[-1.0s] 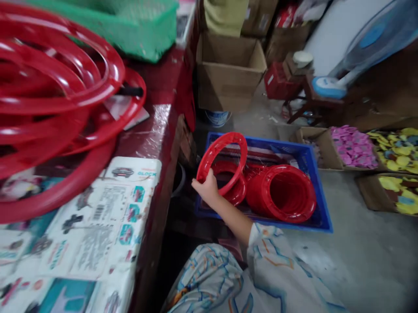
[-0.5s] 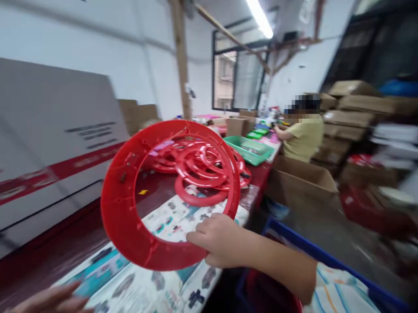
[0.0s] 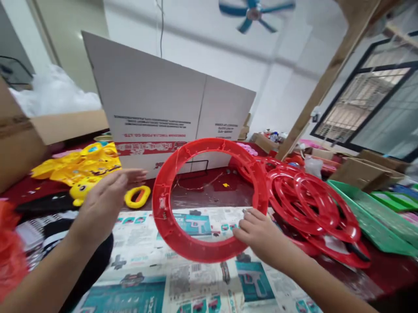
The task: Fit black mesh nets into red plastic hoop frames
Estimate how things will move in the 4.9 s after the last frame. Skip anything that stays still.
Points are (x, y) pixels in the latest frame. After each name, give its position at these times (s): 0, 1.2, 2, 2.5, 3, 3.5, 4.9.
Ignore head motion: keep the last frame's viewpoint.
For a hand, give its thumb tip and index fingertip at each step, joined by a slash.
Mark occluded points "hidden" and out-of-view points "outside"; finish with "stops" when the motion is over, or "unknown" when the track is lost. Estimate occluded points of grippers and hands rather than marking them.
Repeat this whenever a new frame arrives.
red plastic hoop frame: (210, 200) (229, 162) (197, 157) (133, 193) (93, 244) (99, 248) (125, 250)
right hand: (243, 232)/(236, 234) (255, 198)/(249, 201) (218, 220)/(211, 202) (204, 209)/(200, 218) (193, 252)/(197, 231) (194, 254)/(193, 257) (195, 254)/(195, 257)

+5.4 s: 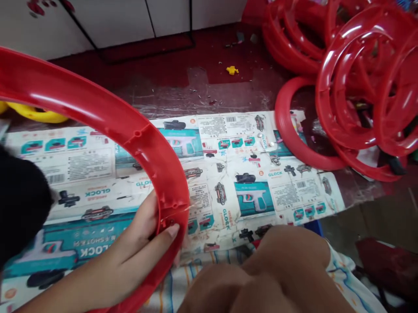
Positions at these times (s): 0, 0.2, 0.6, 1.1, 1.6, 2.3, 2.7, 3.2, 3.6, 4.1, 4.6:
red plastic hoop frame: (29, 207) (45, 198) outside (2, 220) (9, 234) (15, 232) (14, 226) (20, 225) (18, 229) (15, 233) (26, 231)

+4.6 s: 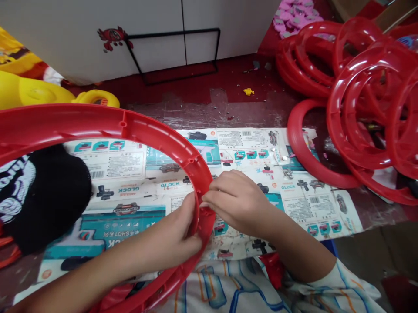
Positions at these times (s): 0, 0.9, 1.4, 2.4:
red plastic hoop frame: (85, 217) (82, 215) (89, 217) (102, 221)
left hand: (197, 234)/(209, 201) (195, 228)/(207, 194) (203, 238)/(212, 203) (204, 216)/(208, 194)
right hand: (204, 199)/(207, 200) (212, 195)/(208, 204) (209, 195)/(213, 203) (211, 190)/(214, 199)

